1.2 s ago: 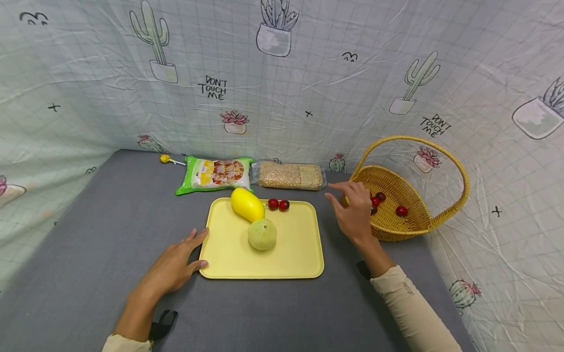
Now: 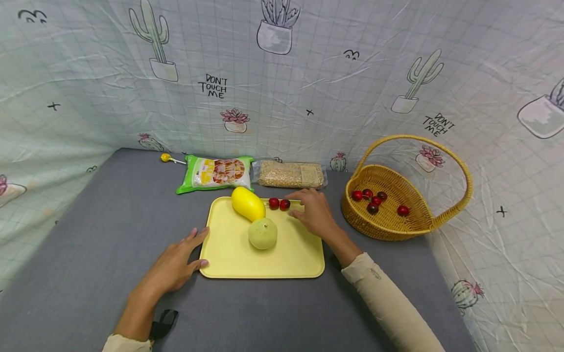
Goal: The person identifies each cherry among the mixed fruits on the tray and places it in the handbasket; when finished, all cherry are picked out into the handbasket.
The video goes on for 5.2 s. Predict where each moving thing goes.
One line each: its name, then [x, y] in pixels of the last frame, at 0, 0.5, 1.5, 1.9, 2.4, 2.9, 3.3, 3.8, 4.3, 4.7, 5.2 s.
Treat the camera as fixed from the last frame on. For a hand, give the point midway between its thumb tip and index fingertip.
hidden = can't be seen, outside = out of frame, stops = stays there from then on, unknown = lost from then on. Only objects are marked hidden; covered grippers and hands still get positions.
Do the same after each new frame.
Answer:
red cherry: [285, 204] [285, 204] [286, 212] [290, 214] [300, 210] [315, 205] [331, 204] [350, 204] [369, 203] [381, 203] [389, 204]
right hand: [284, 206] [281, 208] [284, 213] [287, 215] [296, 211] [312, 208] [329, 205] [349, 204] [368, 202] [380, 202] [389, 203]

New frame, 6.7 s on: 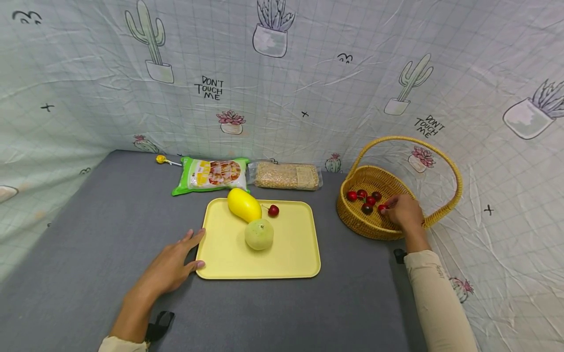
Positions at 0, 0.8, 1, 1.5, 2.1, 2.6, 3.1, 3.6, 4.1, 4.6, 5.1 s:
red cherry: [273, 210] [273, 210] [273, 210] [273, 210] [273, 210] [273, 210] [273, 210] [273, 210] [273, 210] [277, 217] [282, 220]
right hand: [385, 209] [378, 195] [371, 192] [349, 194] [316, 205] [295, 212] [280, 214] [271, 213] [270, 214] [274, 220] [279, 223]

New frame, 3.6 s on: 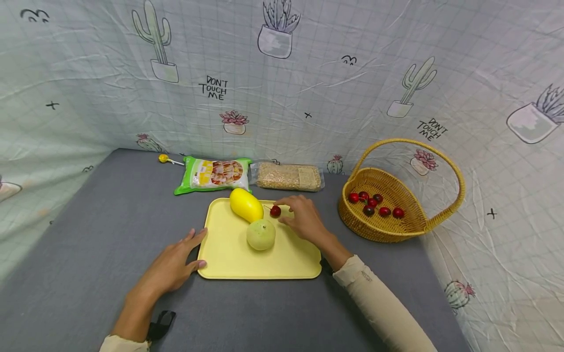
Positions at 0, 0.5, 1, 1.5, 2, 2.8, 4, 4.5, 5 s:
red cherry: [275, 211] [276, 211] [280, 218] [285, 220] [294, 214] [321, 205] [360, 198] [370, 199] [373, 203]
right hand: [274, 213] [272, 214] [276, 220] [281, 224] [290, 218] [319, 209] [359, 199] [368, 199] [371, 202]

